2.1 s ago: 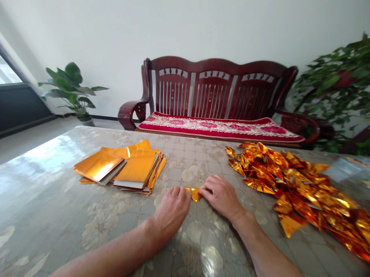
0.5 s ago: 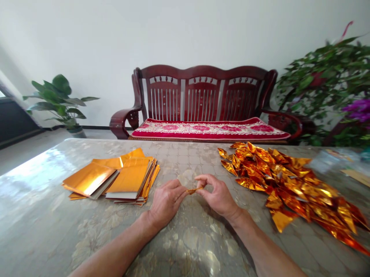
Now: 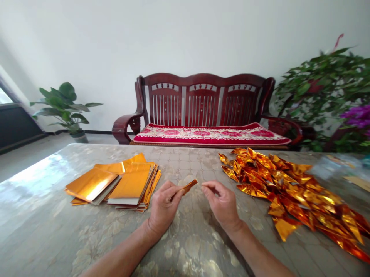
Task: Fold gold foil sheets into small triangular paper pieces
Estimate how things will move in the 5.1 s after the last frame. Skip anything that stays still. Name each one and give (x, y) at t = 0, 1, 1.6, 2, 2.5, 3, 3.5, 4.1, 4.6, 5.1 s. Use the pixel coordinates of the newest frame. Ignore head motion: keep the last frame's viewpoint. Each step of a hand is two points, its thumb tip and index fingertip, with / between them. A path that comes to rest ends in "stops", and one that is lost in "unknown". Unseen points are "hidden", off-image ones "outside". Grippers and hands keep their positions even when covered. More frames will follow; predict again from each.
folded gold foil paper: (189, 186) (190, 204) (190, 207) (187, 203) (184, 190) (188, 189) (188, 188) (189, 191) (189, 192) (190, 194)
left hand: (182, 189)/(186, 192) (186, 185)/(186, 194) (189, 195)/(187, 200) (184, 193)/(184, 196) (175, 184)/(174, 187) (182, 189)/(180, 188) (180, 187)/(179, 188) (184, 190)/(180, 191) (183, 190)/(180, 188) (180, 192)/(181, 194)
right hand: (203, 185)/(201, 184) (192, 194)/(187, 181) (190, 197)/(186, 180) (188, 196)/(186, 199) (192, 191)/(191, 189) (195, 186)/(198, 184) (202, 181)/(196, 179) (199, 185)/(198, 182) (199, 187)/(197, 185) (198, 192)/(194, 191)

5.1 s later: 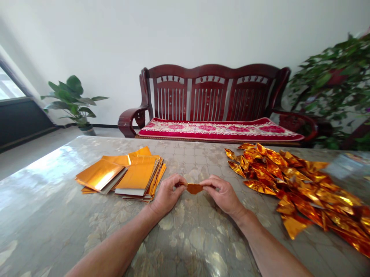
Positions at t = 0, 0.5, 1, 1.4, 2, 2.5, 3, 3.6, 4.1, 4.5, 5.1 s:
left hand: (185, 186)/(186, 188) (186, 189)/(188, 190) (186, 192)/(186, 191) (187, 193)/(190, 193) (185, 189)/(187, 192) (186, 191)/(188, 194) (187, 191)/(190, 195) (188, 193)/(193, 195) (191, 192)/(194, 193) (191, 192)/(193, 194) (192, 194)/(194, 196)
right hand: (203, 187)/(199, 186) (202, 191)/(197, 190) (202, 192)/(197, 189) (202, 191)/(196, 188) (204, 193)/(193, 191) (203, 194)/(193, 193) (202, 194)/(196, 194) (200, 193)/(194, 193) (198, 192)/(192, 192) stops

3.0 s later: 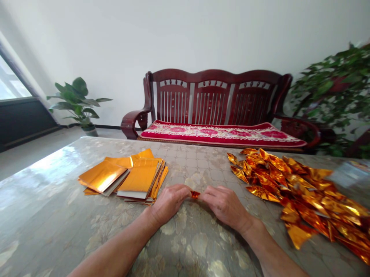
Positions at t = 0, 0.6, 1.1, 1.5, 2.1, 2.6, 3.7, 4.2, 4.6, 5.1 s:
left hand: (190, 195)/(192, 199) (191, 198)/(195, 199) (193, 196)/(196, 198) (194, 196)/(196, 199) (195, 198)/(197, 201) (192, 195)/(196, 196) (191, 193)/(193, 184) (194, 193)/(197, 193) stops
right hand: (205, 199)/(198, 199) (202, 197)/(197, 197) (201, 196)/(195, 196) (201, 195)/(194, 195) (200, 196)/(194, 196) (203, 195)/(194, 193) (202, 194)/(197, 185) (201, 194)/(195, 190) stops

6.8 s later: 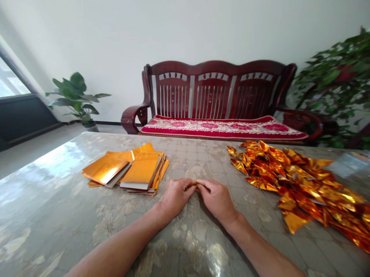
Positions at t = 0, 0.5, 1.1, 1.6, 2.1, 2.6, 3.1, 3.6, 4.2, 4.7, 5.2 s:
left hand: (193, 187)/(196, 189) (188, 182)/(192, 181) (186, 177)/(193, 180) (186, 177)/(188, 179) (188, 180)/(188, 182) (189, 184)/(190, 188) (191, 184)/(193, 183) (194, 178)/(194, 176) (195, 179)/(191, 179) (196, 181)/(190, 177) (195, 179)/(187, 174)
right hand: (201, 184)/(194, 183) (202, 185)/(197, 177) (202, 184)/(196, 184) (208, 188)/(194, 183) (204, 184)/(197, 185) (201, 180)/(197, 180) (202, 179)/(199, 177) (202, 180)/(198, 178) (200, 183)/(196, 182) (201, 182)/(198, 184) (200, 182)/(197, 185)

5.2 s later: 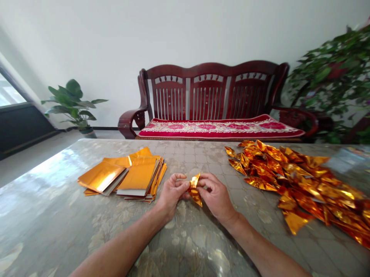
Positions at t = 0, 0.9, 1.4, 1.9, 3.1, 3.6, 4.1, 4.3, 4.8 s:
folded gold foil paper: (195, 189) (195, 188) (193, 189) (189, 193) (195, 185) (195, 187) (195, 188) (195, 188) (195, 185)

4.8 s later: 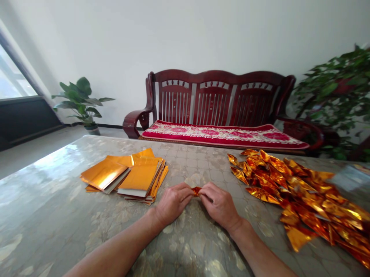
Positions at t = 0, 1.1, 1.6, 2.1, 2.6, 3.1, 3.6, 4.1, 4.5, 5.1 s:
left hand: (193, 195)/(196, 198) (193, 193)/(197, 196) (194, 195)/(196, 199) (183, 194)/(196, 191) (193, 195)/(196, 197) (193, 194)/(198, 195) (193, 194)/(198, 196) (193, 194)/(197, 196) (191, 193)/(193, 185) (192, 192)/(190, 196)
right hand: (202, 194)/(198, 195) (202, 194)/(197, 196) (202, 193)/(199, 196) (209, 197)/(196, 191) (201, 195)/(196, 194) (202, 194)/(194, 193) (201, 194)/(193, 194) (200, 194)/(193, 194) (200, 193)/(193, 187) (200, 193)/(196, 190)

